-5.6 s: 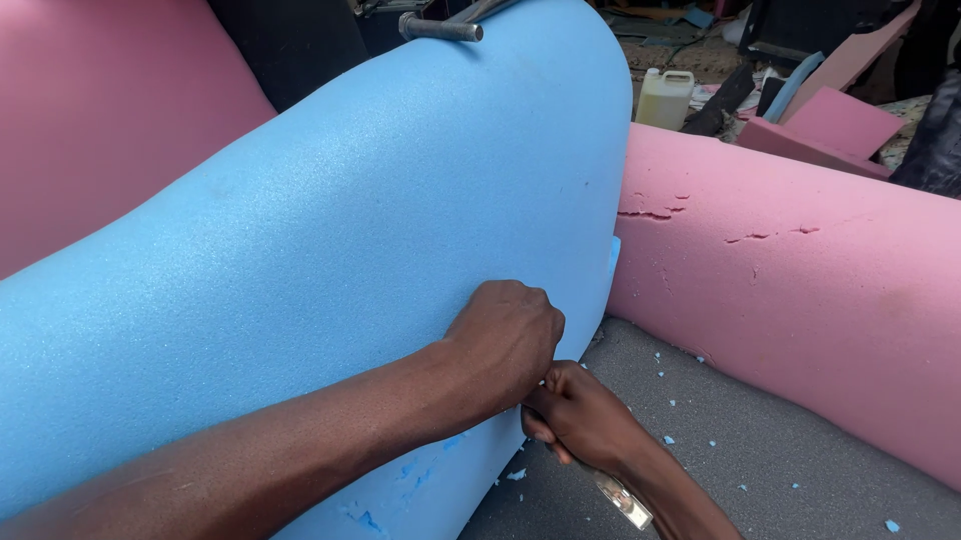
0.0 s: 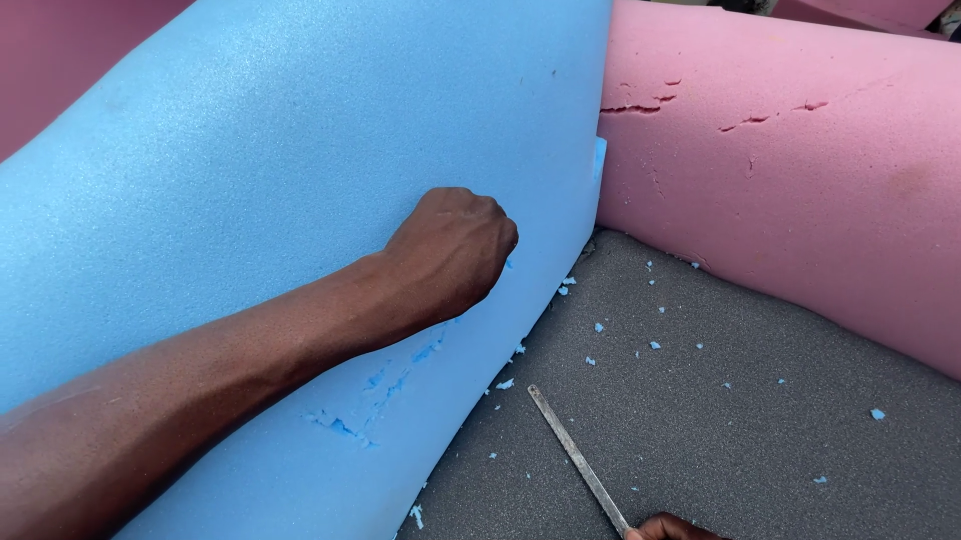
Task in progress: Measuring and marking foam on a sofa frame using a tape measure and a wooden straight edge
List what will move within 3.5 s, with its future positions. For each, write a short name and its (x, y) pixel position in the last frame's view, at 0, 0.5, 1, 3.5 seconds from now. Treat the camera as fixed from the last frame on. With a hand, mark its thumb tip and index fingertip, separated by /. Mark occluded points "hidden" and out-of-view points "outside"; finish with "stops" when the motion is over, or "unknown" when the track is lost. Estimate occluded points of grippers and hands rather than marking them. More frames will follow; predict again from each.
metal hacksaw blade: hidden hidden (600, 447) outside
left hand: (482, 234)/(466, 262) (490, 233)/(470, 262) (462, 245)/(469, 263) outside

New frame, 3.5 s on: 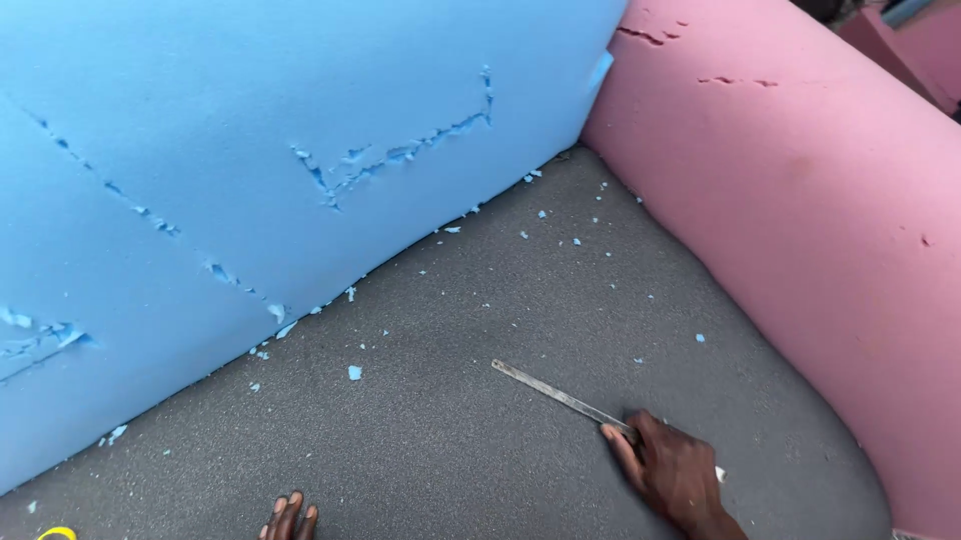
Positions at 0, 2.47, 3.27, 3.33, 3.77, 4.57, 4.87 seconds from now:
metal hacksaw blade: (593, 414) (609, 364) outside outside outside outside outside
yellow tape measure: (56, 534) outside outside outside outside outside outside
left hand: (327, 531)/(312, 506) outside outside outside outside outside outside
right hand: (606, 436)/(632, 433) (631, 397)/(642, 403) outside outside outside outside outside

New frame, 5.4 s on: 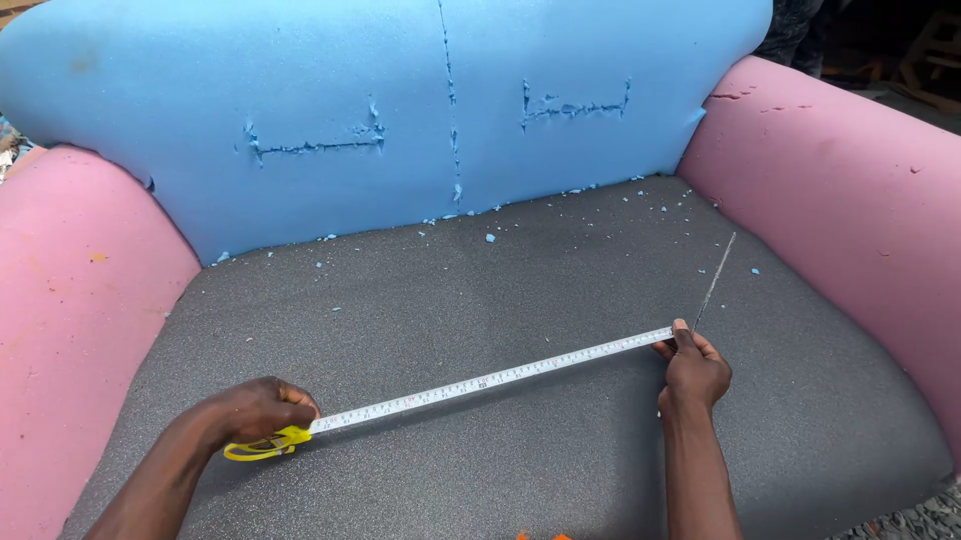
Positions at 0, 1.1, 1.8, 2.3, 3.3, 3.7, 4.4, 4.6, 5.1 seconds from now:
metal hacksaw blade: (701, 312) (442, 330) (453, 351) (553, 329) (551, 302) (564, 288) (578, 332) (578, 340) (550, 336)
yellow tape measure: (285, 435) (376, 423) (390, 419) (343, 419) (350, 429) (360, 427) stops
left hand: (310, 421)/(306, 433) (387, 406)/(387, 422) (402, 400)/(394, 417) unknown
right hand: (676, 323)/(675, 329) (462, 359)/(464, 351) (487, 377)/(483, 384) (567, 356)/(577, 374) (560, 331)/(566, 332) (568, 312)/(573, 320) (574, 311)/(576, 308) (572, 304)/(572, 319) (538, 317)/(535, 305)

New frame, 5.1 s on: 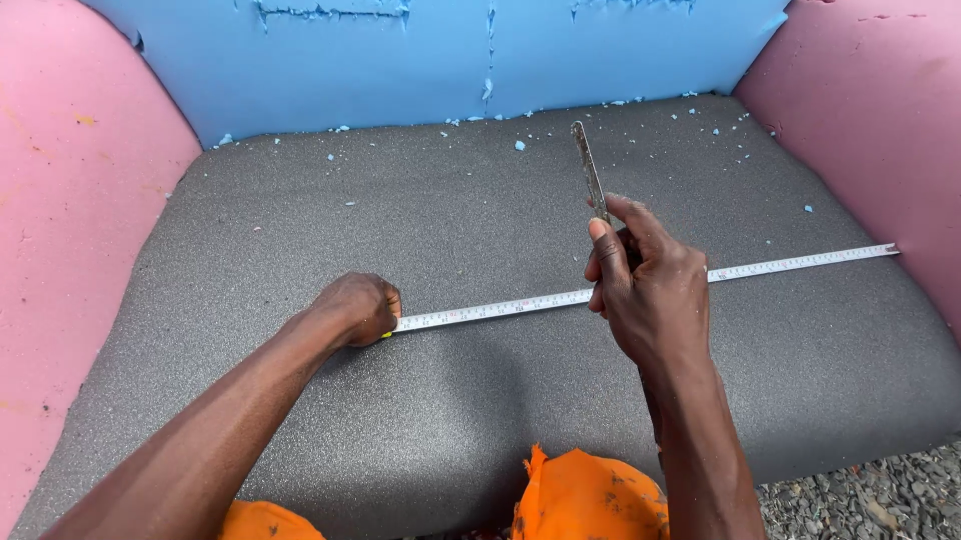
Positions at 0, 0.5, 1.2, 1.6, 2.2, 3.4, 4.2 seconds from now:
metal hacksaw blade: (608, 247) (591, 401) (586, 424) stops
right hand: (598, 224)/(594, 211) (567, 350)/(556, 317) (561, 369)/(543, 328) (560, 374)/(546, 348) stops

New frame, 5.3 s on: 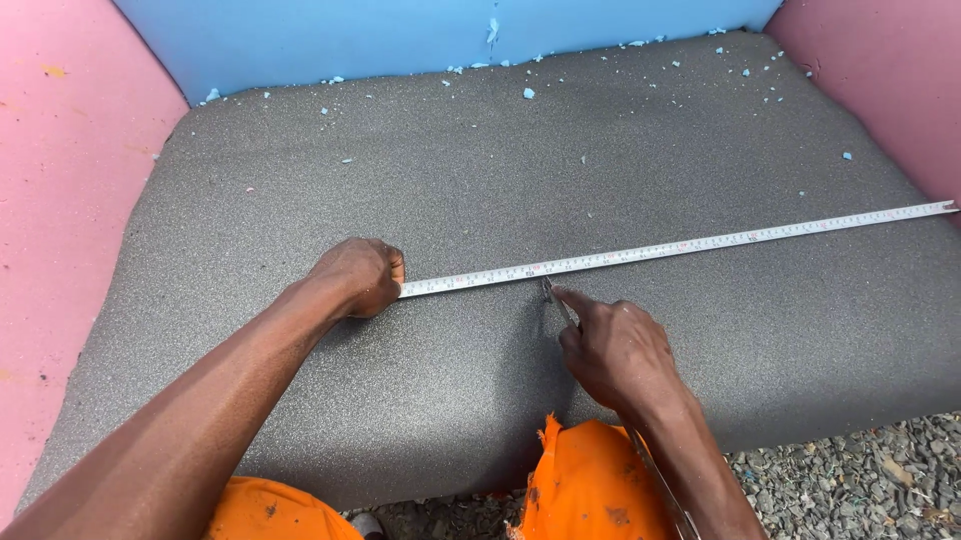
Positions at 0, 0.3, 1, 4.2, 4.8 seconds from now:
metal hacksaw blade: (610, 393) (616, 392) (620, 388) hidden (447, 290)
yellow tape measure: (386, 293) (385, 292) (385, 289) (376, 105) (381, 115)
left hand: (388, 285)/(386, 294) (386, 285)/(387, 292) (388, 286)/(386, 294) (380, 95)/(391, 111) (392, 107)/(398, 102)
right hand: (582, 332)/(564, 300) (585, 352)/(570, 324) (591, 352)/(574, 322) unknown

